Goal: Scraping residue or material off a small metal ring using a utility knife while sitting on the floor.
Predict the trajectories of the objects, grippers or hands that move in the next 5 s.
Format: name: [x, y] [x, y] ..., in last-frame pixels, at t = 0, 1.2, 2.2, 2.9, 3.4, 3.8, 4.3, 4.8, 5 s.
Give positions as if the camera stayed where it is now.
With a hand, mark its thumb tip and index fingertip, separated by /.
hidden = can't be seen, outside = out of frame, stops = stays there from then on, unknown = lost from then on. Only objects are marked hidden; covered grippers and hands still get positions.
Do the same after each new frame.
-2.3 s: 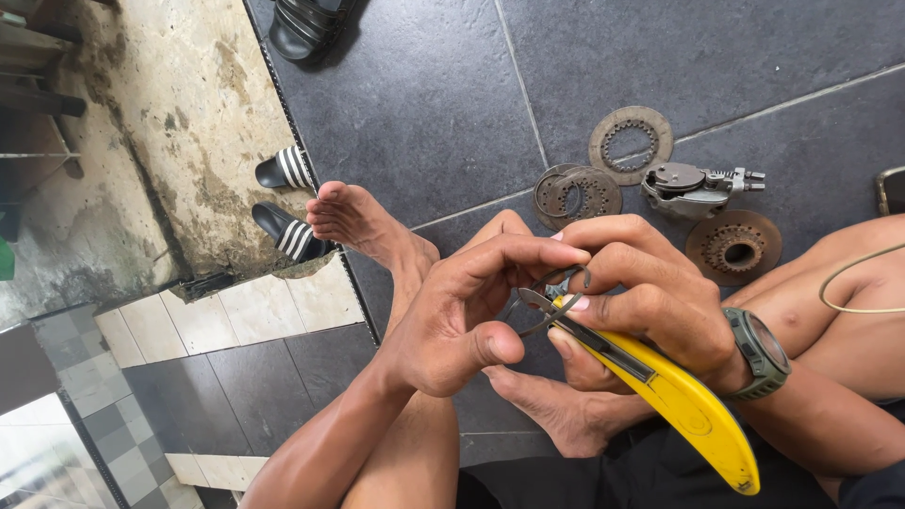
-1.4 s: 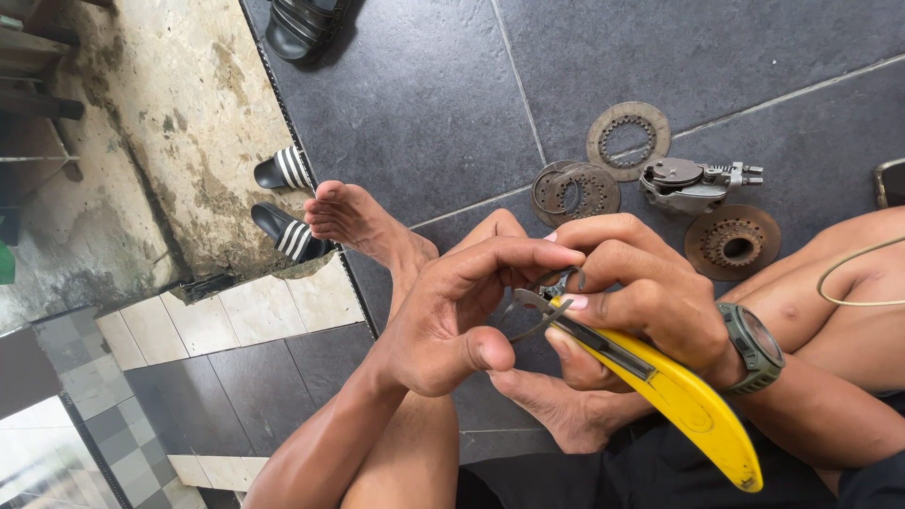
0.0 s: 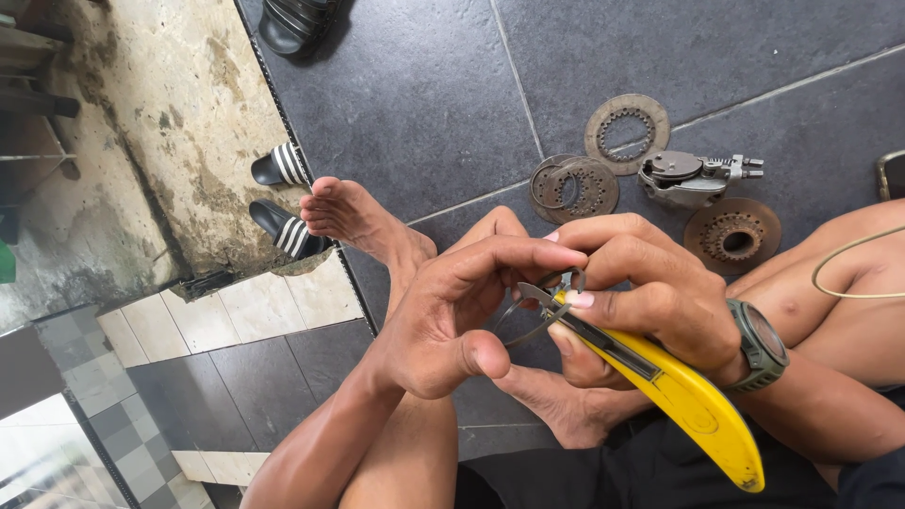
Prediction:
yellow utility knife: [659, 373] [658, 380] [665, 382] [661, 381] [650, 387] [648, 389] stops
right hand: [552, 328]/[583, 312] [553, 335]/[578, 322] [553, 333]/[572, 323] [551, 325]/[564, 321] stops

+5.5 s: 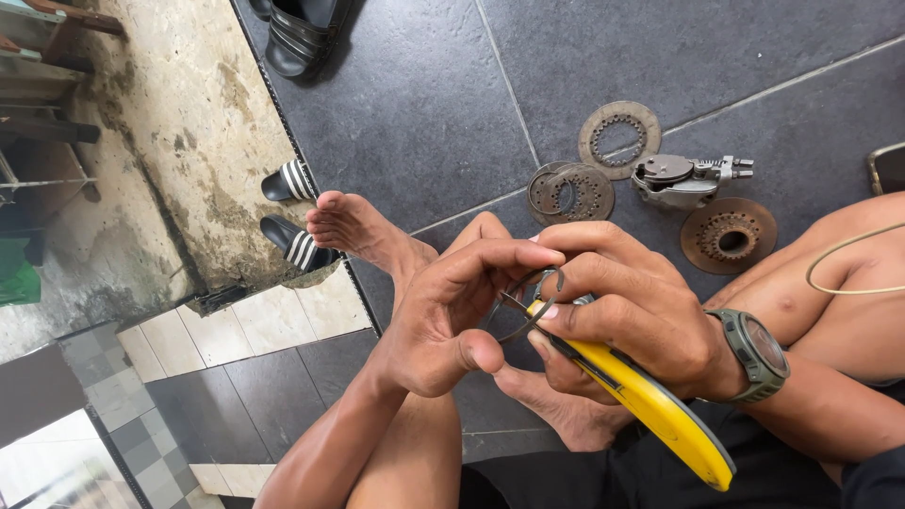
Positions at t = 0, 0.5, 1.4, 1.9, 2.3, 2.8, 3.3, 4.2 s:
yellow utility knife: [631, 385] [687, 376] [672, 343] [658, 349] [646, 352] [644, 352] [650, 349] [642, 355]
thin metal ring: [525, 304] [509, 302] [510, 296] [514, 287] [517, 284] [520, 287] stops
left hand: [484, 356]/[551, 258] [466, 353]/[540, 253] [485, 370]/[494, 216] [482, 359]/[481, 198] [487, 351]/[475, 198] [490, 350]/[474, 205] [492, 354]/[477, 208] [492, 354]/[481, 210]
right hand: [534, 334]/[551, 325] [560, 337]/[576, 316] [562, 321]/[570, 285] [552, 315]/[571, 288] [545, 310]/[567, 300] [541, 309]/[567, 300] [542, 309]/[568, 296] [539, 317]/[561, 302]

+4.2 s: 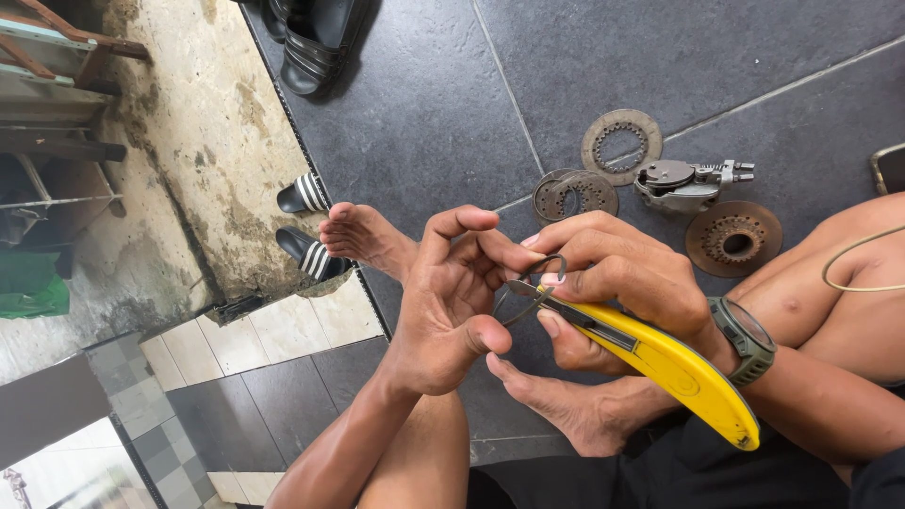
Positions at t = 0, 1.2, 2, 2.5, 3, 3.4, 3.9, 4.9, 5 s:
yellow utility knife: [645, 352] [646, 354] [704, 339] [727, 385] [664, 369] [652, 361] [644, 364] [652, 360] [654, 359]
thin metal ring: [529, 290] [526, 292] [516, 298] [526, 322] [529, 310] [525, 306] stops
left hand: [499, 350]/[488, 216] [496, 350]/[490, 222] [479, 355]/[479, 226] [485, 367]/[498, 238] [497, 360]/[488, 226] [485, 363]/[484, 226] stops
right hand: [545, 318]/[565, 302] [547, 315]/[572, 305] [588, 317]/[597, 280] [625, 346]/[632, 310] [559, 332]/[569, 317] [552, 322]/[565, 310] [549, 321]/[566, 311] [556, 318]/[574, 305] [558, 320]/[571, 305]

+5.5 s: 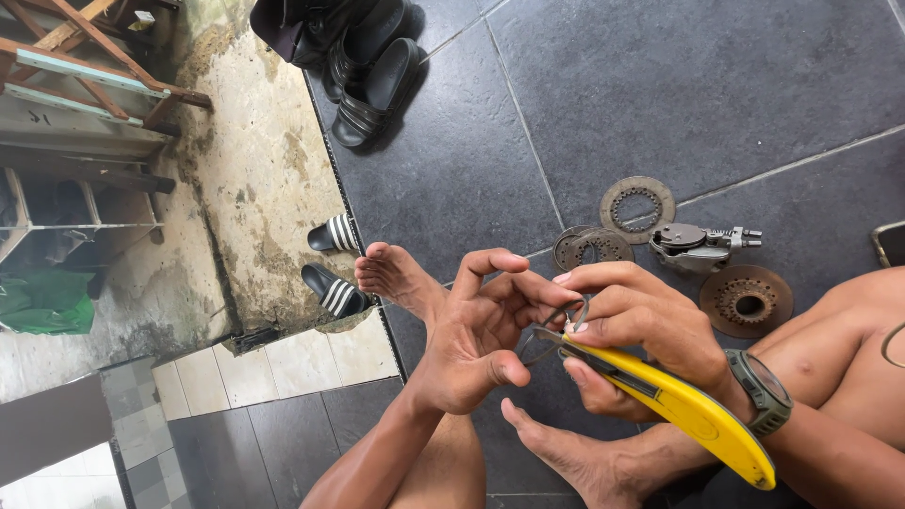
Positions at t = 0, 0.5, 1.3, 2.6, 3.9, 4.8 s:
yellow utility knife: [666, 394] [680, 397] [672, 387] [688, 359] [662, 378] [655, 381]
thin metal ring: [552, 331] [548, 319] [550, 321] [539, 310] [548, 312] [550, 305]
left hand: [515, 378]/[517, 260] [518, 372]/[509, 253] [523, 376]/[510, 253] [511, 365]/[502, 257] [526, 356]/[507, 249] [527, 345]/[507, 249]
right hand: [575, 356]/[583, 341] [579, 366]/[582, 344] [576, 345]/[593, 322] [590, 329]/[607, 293] [570, 339]/[591, 321] [571, 331]/[597, 321]

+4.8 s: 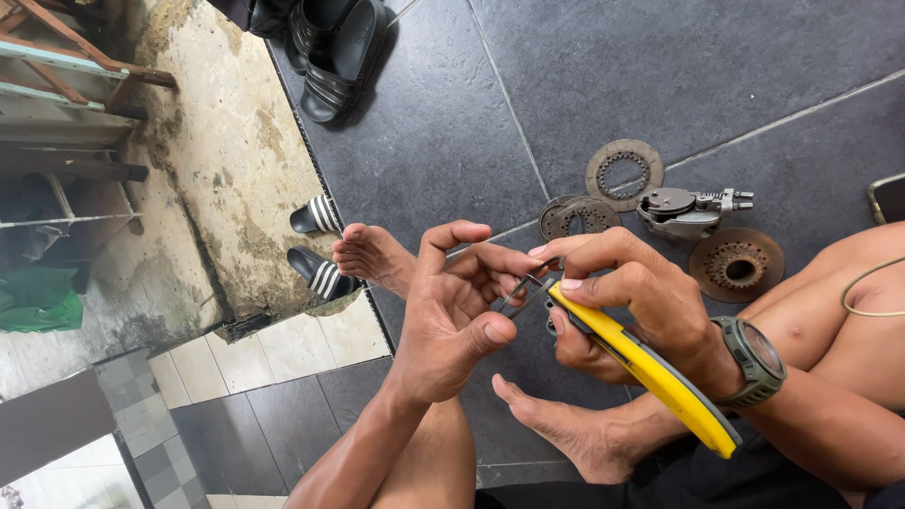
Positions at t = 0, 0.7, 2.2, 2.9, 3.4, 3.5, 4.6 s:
yellow utility knife: [642, 363] [639, 365] [631, 370] [638, 370] [702, 375] [755, 398] [642, 335]
thin metal ring: [529, 288] [532, 286] [535, 284] [534, 285] [523, 297] [516, 313] [566, 341]
left hand: [506, 335]/[482, 230] [508, 331]/[488, 230] [507, 329]/[490, 232] [500, 331]/[489, 231] [485, 341]/[485, 235] [474, 351]/[485, 242] [557, 407]/[520, 277]
right hand: [554, 314]/[579, 303] [550, 321]/[566, 299] [545, 314]/[563, 298] [545, 325]/[562, 305] [587, 334]/[599, 310] [636, 351]/[663, 316] [554, 328]/[559, 272]

